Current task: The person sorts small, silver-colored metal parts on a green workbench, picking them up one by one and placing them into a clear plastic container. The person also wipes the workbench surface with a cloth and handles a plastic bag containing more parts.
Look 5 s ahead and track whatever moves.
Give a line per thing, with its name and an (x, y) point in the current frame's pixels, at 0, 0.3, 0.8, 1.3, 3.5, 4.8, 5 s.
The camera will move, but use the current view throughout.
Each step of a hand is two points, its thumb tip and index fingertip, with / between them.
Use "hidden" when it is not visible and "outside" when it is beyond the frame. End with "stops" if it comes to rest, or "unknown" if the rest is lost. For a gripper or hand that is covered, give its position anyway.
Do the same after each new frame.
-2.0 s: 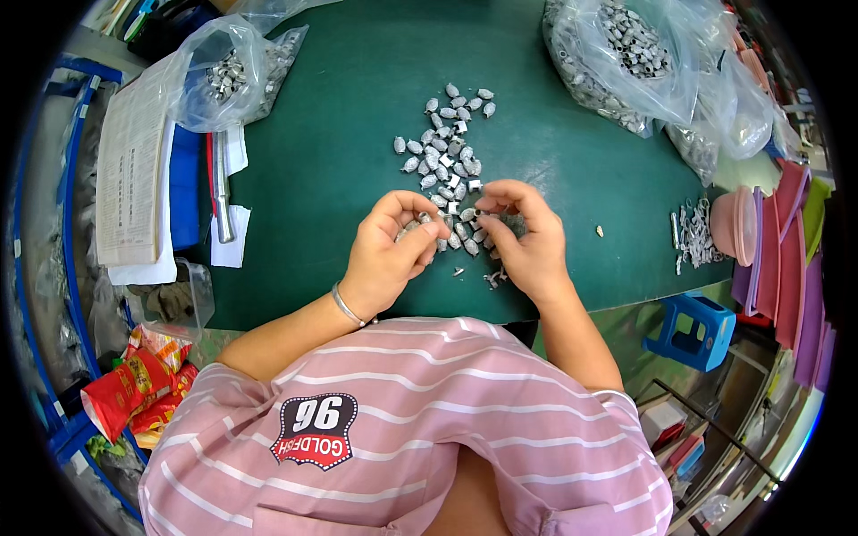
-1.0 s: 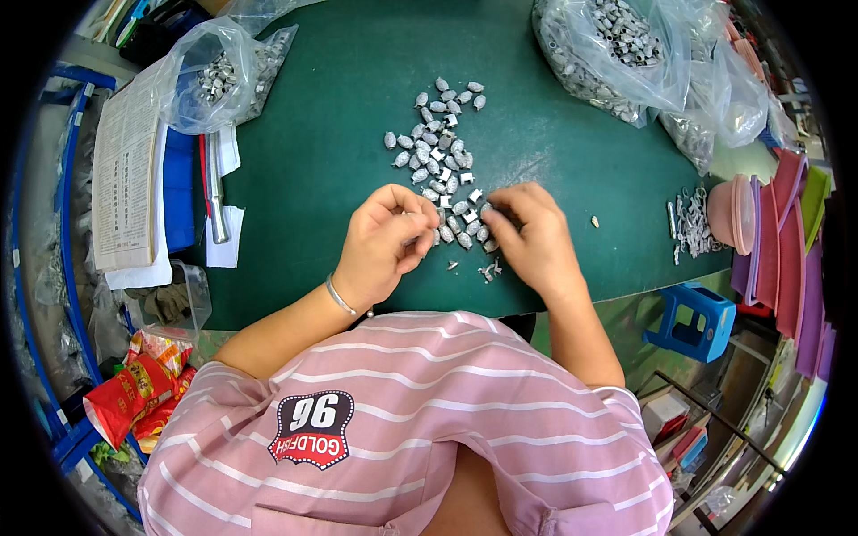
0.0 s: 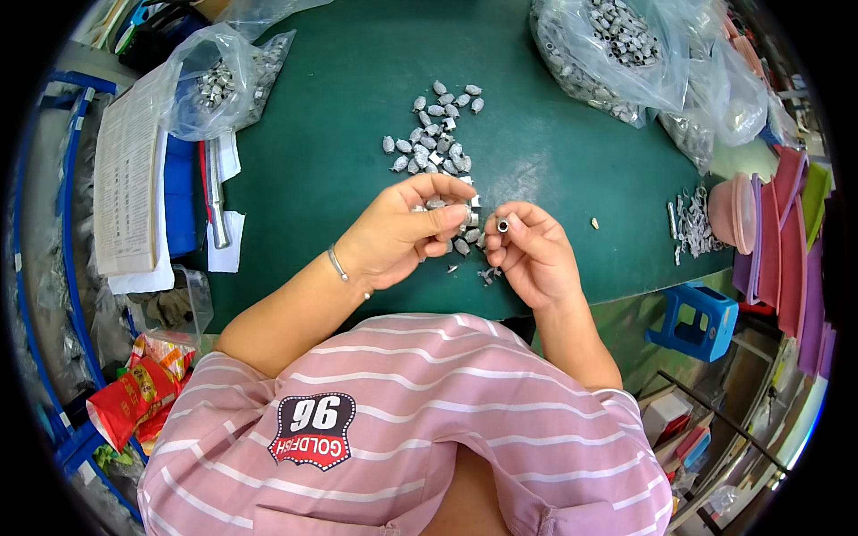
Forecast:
left hand: (459, 209)/(467, 200) (447, 209)/(460, 219) (440, 215)/(454, 204) (438, 204)/(439, 209) (435, 222)/(459, 214) (461, 242)/(461, 229) (457, 239)/(456, 228)
right hand: (516, 216)/(501, 211) (511, 217)/(497, 210) (520, 221)/(508, 205) (488, 249)/(495, 237) (521, 227)/(503, 221) (482, 247)/(500, 236) (493, 246)/(504, 229)

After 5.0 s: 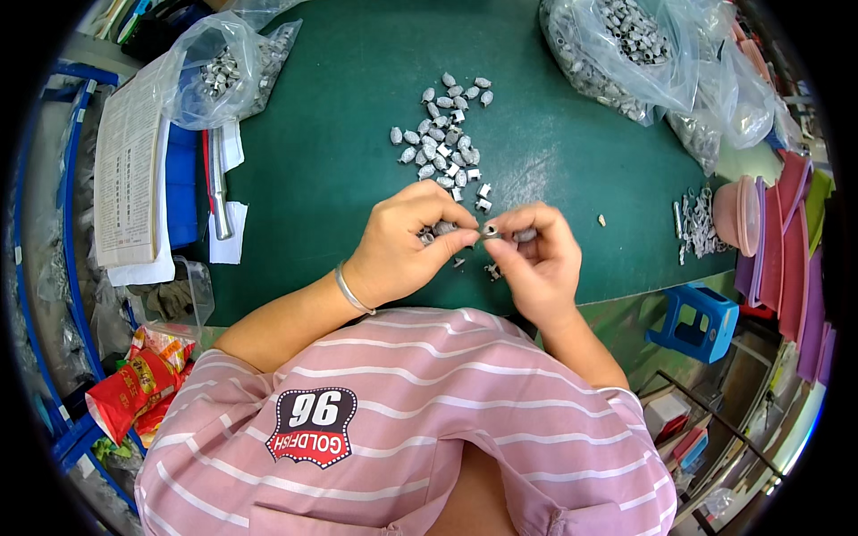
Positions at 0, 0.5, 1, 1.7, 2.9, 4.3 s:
handful of silver metal beads: (436, 232) (436, 237) (435, 241) (422, 248) (421, 237) (402, 243)
left hand: (465, 233)/(464, 222) (443, 244)/(454, 234) (464, 249)/(469, 228) (449, 217)/(468, 211) (435, 194)/(459, 197) (432, 220)/(444, 217)
right hand: (501, 241)/(513, 224) (475, 247)/(476, 236) (491, 249)/(490, 231) (504, 222)/(495, 215) (563, 194)/(546, 204) (541, 207)/(534, 200)

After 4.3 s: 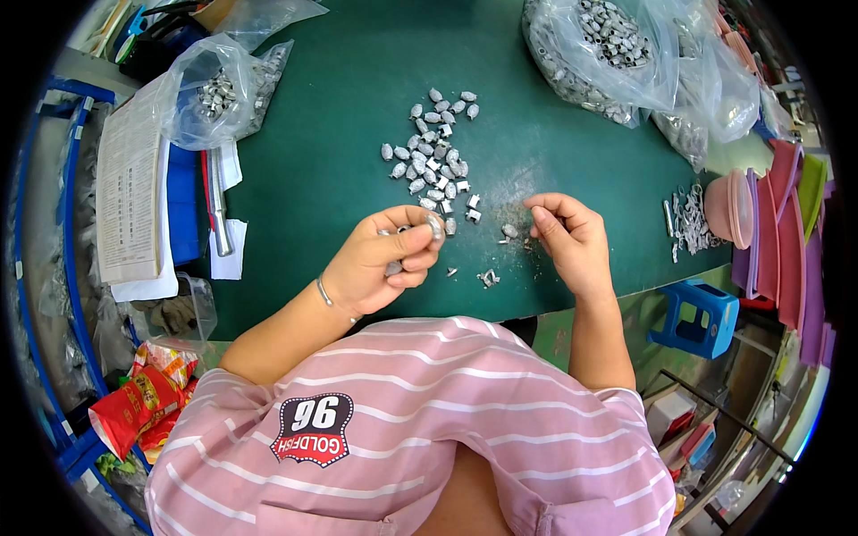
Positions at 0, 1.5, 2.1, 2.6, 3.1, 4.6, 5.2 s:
handful of silver metal beads: (395, 255) (422, 306) (368, 308) (367, 310) (360, 313) stops
oval silver metal bead: hidden (449, 233) (454, 224) (484, 250) hidden hidden hidden
oval silver metal bead: hidden (418, 259) (418, 259) (418, 259) (418, 259) (445, 266) hidden
left hand: (423, 231)/(434, 228) (428, 271)/(444, 280) (366, 281)/(379, 283) (361, 284)/(372, 284) (352, 288)/(362, 289) stops
right hand: (529, 214)/(522, 208) (527, 246)/(470, 230) (460, 230)/(462, 217) (485, 262)/(483, 233) (440, 245)/(437, 233) (456, 258)/(445, 253) (433, 236)/(436, 222)

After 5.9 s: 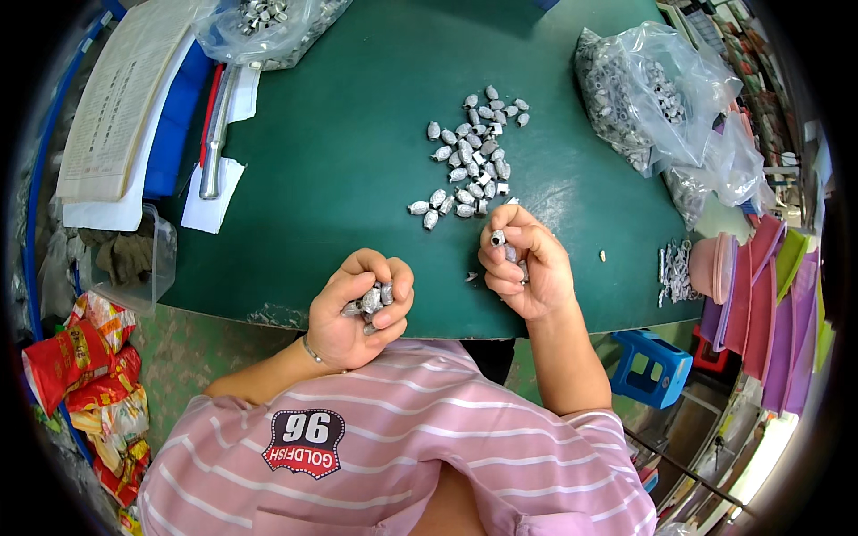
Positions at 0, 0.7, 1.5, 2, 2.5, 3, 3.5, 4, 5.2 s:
oval silver metal bead: (465, 210) (464, 211) (502, 205) hidden hidden hidden hidden hidden hidden
oval silver metal bead: (446, 205) (446, 205) (446, 205) (448, 207) (473, 226) (495, 207) hidden hidden hidden
oval silver metal bead: (438, 198) (438, 198) (438, 198) (438, 198) (438, 198) (438, 198) (438, 198) (456, 215) hidden
right hand: (513, 232)/(503, 224) (468, 221)/(470, 205) (520, 209)/(503, 198) (462, 216)/(462, 201) (480, 228)/(468, 211) (505, 198)/(486, 193) (470, 212)/(460, 201) (461, 224)/(455, 206) (436, 242)/(447, 224)

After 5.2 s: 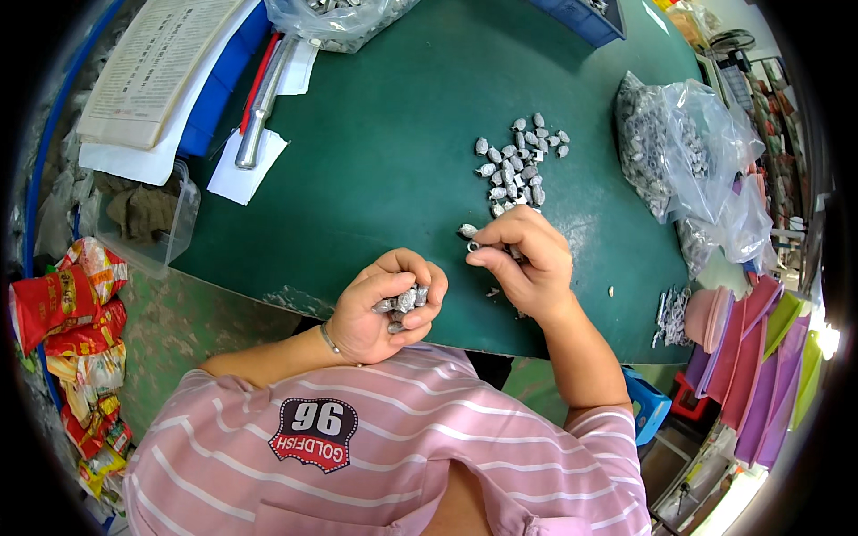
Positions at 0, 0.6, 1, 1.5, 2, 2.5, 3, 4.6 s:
handful of silver metal beads: (404, 303) (401, 301) (400, 303) (400, 303) (445, 250) (595, 231) hidden hidden
oval silver metal bead: (473, 247) (534, 242) hidden hidden hidden hidden hidden hidden
oval silver metal bead: (468, 230) (468, 230) (466, 230) (493, 257) (553, 255) hidden hidden hidden
left hand: (406, 273)/(420, 276) (403, 273)/(415, 277) (404, 274)/(415, 276) (404, 275)/(414, 277) (457, 221)/(473, 218) (556, 261)/(580, 262) (471, 192)/(486, 186) (533, 291)/(539, 285)
right hand: (469, 254)/(484, 239) (554, 231)/(537, 235) (470, 244)/(473, 226) (485, 265)/(498, 249) (551, 236)/(541, 222) (631, 213)/(624, 199) (741, 144)/(741, 127) (579, 218)/(588, 195)

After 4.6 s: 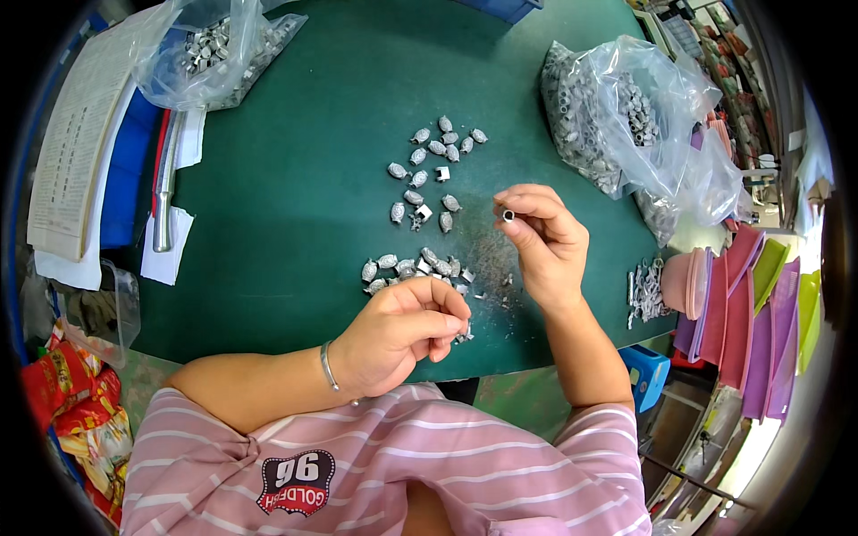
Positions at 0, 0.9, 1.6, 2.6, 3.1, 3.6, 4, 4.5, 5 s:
oval silver metal bead: (450, 204) (450, 206) (485, 222) hidden hidden hidden hidden hidden hidden
oval silver metal bead: (445, 221) (445, 221) (445, 221) (487, 229) hidden hidden hidden hidden hidden
oval silver metal bead: (397, 212) (397, 212) (397, 212) (397, 212) (397, 212) (442, 212) (479, 227) (471, 221) outside
left hand: (456, 323)/(462, 314) (445, 290)/(463, 307) unknown
right hand: (503, 226)/(507, 199) (469, 210)/(461, 184) (495, 226)/(489, 208) (501, 214)/(489, 215) (409, 216)/(422, 204) (456, 210)/(442, 197) (492, 214)/(475, 207) (486, 217)/(471, 208) outside

